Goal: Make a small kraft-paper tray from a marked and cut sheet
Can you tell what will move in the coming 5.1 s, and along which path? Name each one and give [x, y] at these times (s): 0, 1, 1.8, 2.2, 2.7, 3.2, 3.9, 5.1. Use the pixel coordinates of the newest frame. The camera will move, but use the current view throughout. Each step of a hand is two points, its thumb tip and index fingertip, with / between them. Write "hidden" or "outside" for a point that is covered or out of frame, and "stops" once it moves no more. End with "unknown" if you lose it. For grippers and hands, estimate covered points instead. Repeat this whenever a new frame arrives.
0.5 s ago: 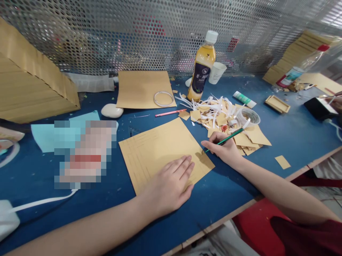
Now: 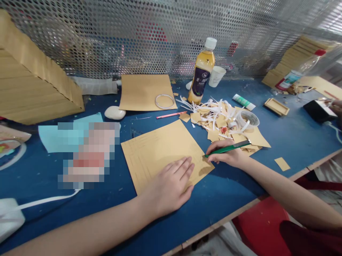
green craft knife: [228, 149] [230, 152] [230, 152] [230, 152] [231, 152] [232, 152] [247, 132] [216, 142]
right hand: [207, 159]/[206, 155] [211, 158]/[211, 156] [211, 158]/[210, 157] [212, 159]/[210, 157] [212, 159]/[211, 157] [213, 159]/[212, 157] [228, 138]/[232, 149] [214, 170]/[225, 164]

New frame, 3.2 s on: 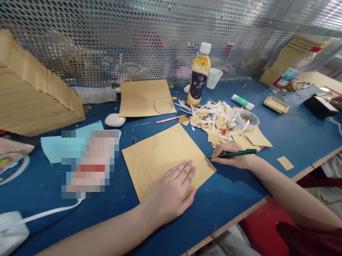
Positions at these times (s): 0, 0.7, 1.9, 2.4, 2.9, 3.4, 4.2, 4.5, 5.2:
green craft knife: [233, 154] [247, 134] [216, 145] [228, 118] [195, 121] [197, 117] [239, 155] [233, 137] [212, 163]
marked kraft-paper sheet: [166, 163] [166, 163] [166, 163] [166, 166] [164, 167] [165, 166] [171, 179] [170, 180] [167, 173]
left hand: [195, 190]/[197, 169] [195, 190]/[197, 169] [196, 191]/[197, 170] [203, 226]/[213, 208] [214, 246]/[210, 203] [216, 251]/[212, 208] [206, 213]/[194, 179] [207, 221]/[201, 185] [195, 217]/[196, 191]
right hand: [215, 161]/[213, 160] [228, 140]/[233, 151] [216, 173]/[226, 167] [223, 128]/[234, 132] [186, 140]/[192, 138] [188, 141]/[198, 136] [224, 157]/[226, 172] [212, 142]/[211, 146] [204, 162]/[207, 159]

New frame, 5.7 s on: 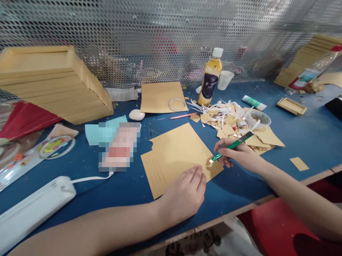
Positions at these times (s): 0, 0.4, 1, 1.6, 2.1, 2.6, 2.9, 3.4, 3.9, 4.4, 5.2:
green craft knife: [232, 146] [228, 146] [230, 150] [229, 150] [228, 151] [230, 148] [231, 148] [232, 147] [234, 146] [235, 144] [239, 149]
right hand: [217, 149]/[216, 152] [213, 155]/[217, 153] [209, 155]/[220, 159] [208, 155]/[220, 158] [209, 157]/[218, 159] [210, 154]/[220, 157] [212, 153]/[221, 156] [213, 155]/[221, 156] [215, 152]/[224, 155] [217, 151]/[226, 153] [224, 147]/[221, 152]

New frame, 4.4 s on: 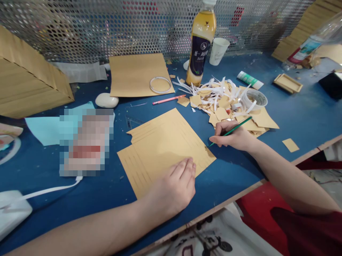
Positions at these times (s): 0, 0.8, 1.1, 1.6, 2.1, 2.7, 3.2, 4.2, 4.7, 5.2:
green craft knife: [230, 132] [235, 137] [232, 171] [230, 171] [229, 172] [230, 177] [232, 178] [217, 197] [218, 200] [218, 204]
right hand: [210, 140]/[220, 142] [217, 136]/[214, 141] [207, 162]/[208, 160] [207, 163]/[207, 164] [207, 163]/[207, 164] [207, 166]/[208, 168] [208, 168]/[210, 170] [199, 168]/[202, 173] [201, 170]/[203, 175] [201, 172]/[202, 178]

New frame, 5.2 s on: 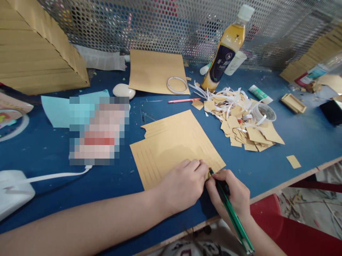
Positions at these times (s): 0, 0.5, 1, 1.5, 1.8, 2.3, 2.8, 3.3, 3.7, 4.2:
green craft knife: [230, 210] [249, 202] [243, 200] [243, 203] [245, 205] [256, 196] [249, 182] [250, 182] [251, 181] [255, 180]
left hand: [204, 181]/[203, 175] [203, 181]/[202, 174] [203, 181]/[203, 173] [203, 180]/[203, 174] [203, 180]/[202, 174] [203, 180]/[203, 172] [203, 180]/[207, 169] stops
right hand: [212, 177]/[214, 182] [222, 179]/[224, 181] [219, 181]/[218, 182] [219, 183]/[220, 187] [220, 184]/[222, 189] [227, 180]/[230, 176] [226, 181]/[228, 181] [227, 181]/[229, 182] [230, 181]/[231, 183] [232, 181]/[234, 184]

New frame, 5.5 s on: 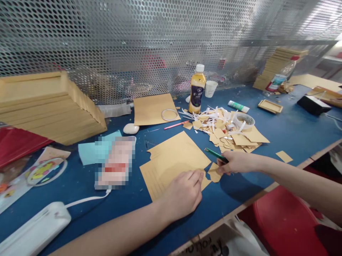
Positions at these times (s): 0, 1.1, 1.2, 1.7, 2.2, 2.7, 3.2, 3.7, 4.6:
green craft knife: [217, 156] [174, 128] [174, 129] [210, 126] [235, 149] [231, 179] [238, 182] [231, 187] [227, 195]
marked kraft-paper sheet: [176, 166] [178, 168] [179, 170] [181, 163] [174, 175] [169, 171] stops
left hand: [200, 189]/[205, 174] [212, 227]/[214, 207] [212, 227]/[211, 209] [220, 233]/[207, 235] [204, 199]/[201, 188] [198, 184]/[195, 169] stops
right hand: [218, 173]/[225, 173] [176, 135]/[172, 132] [177, 136]/[175, 134] [204, 139]/[204, 141] [220, 153]/[218, 162] [210, 175]/[214, 175] [215, 178]/[218, 178] [210, 180]/[210, 179] [209, 184]/[210, 189]

